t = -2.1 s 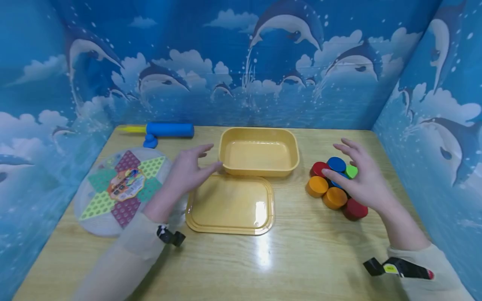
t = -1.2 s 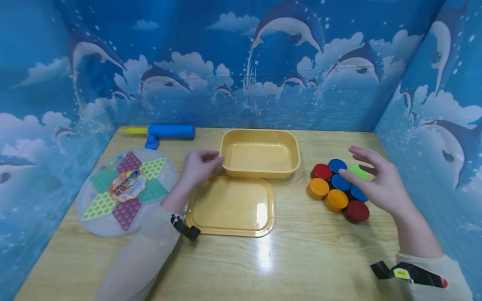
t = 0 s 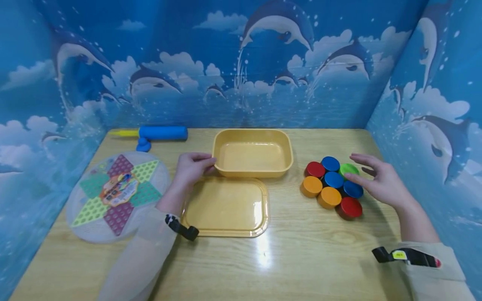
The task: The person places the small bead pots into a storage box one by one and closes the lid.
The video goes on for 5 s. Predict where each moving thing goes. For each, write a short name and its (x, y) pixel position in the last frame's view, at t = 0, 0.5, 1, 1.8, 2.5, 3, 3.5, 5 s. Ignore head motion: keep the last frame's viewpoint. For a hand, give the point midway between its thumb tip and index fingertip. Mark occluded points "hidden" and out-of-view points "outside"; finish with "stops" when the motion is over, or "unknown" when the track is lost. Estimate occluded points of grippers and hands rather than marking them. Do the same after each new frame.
green-lidded bead pot: (349, 171) (349, 171) (350, 169) (351, 162) (334, 146) (308, 140) (288, 139) (247, 141)
right hand: (347, 165) (348, 165) (345, 166) (348, 160) (331, 143) (305, 138) (285, 138) (243, 141)

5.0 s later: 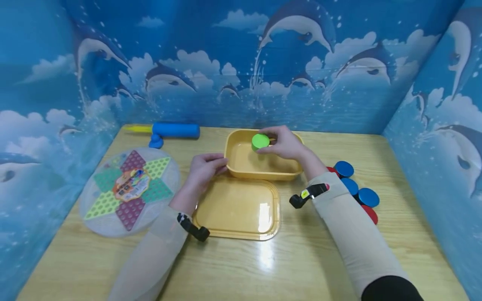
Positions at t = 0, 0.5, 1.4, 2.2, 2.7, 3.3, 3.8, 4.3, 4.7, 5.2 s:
green-lidded bead pot: (261, 142) (249, 143) (241, 148) stops
right hand: (257, 142) (244, 143) (236, 147) (236, 144) (252, 138) (282, 144) (311, 155) (332, 167) (349, 176) (365, 183)

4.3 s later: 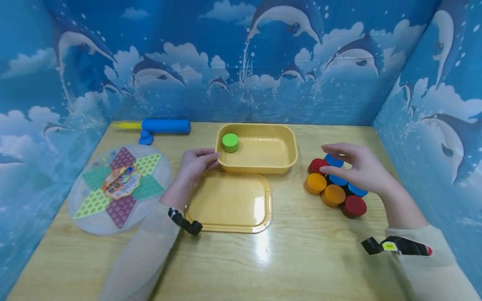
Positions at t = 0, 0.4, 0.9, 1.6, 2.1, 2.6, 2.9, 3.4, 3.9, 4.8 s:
blue-lidded bead pot: (358, 189) (358, 189) (358, 189) (358, 189) (358, 185) (359, 184) (362, 180) (356, 167) (333, 153) (290, 141)
right hand: (322, 159) (338, 167) (354, 174) (358, 184) (358, 184) (358, 183) (363, 180) (355, 164) (332, 151) (289, 139)

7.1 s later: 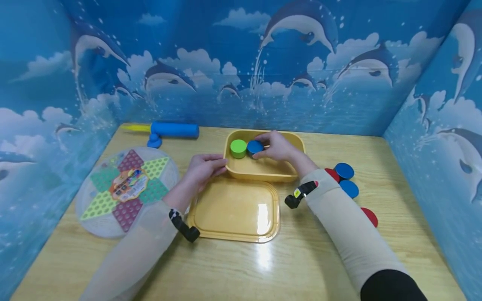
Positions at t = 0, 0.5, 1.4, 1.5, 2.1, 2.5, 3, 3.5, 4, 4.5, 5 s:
right hand: (252, 148) (260, 147) (290, 151) (294, 152) (328, 168) (344, 176) (360, 191) (364, 208) (361, 217) (361, 219) (367, 213)

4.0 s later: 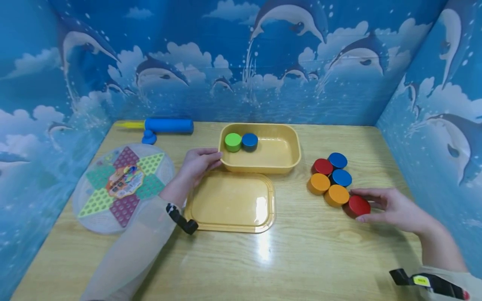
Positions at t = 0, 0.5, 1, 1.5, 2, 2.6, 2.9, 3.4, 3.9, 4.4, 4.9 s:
red-lidded bead pot: (357, 207) (358, 206) (363, 202) (363, 191) (347, 177) (322, 166) (309, 158) (286, 147) (275, 141) (268, 141) (265, 142)
right hand: (353, 206) (354, 207) (359, 201) (359, 190) (344, 179) (318, 167) (304, 158) (283, 146) (270, 140) (263, 141) (261, 143)

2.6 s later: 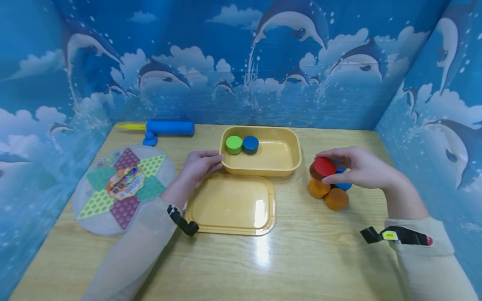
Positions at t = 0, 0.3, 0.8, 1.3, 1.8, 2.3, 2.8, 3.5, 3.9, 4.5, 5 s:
red-lidded bead pot: (323, 169) (310, 161) (288, 150) (276, 144) (269, 144) stops
right hand: (319, 170) (305, 161) (284, 149) (271, 143) (264, 143) (262, 145) (264, 143) (269, 143) (288, 144) (320, 154) (336, 160)

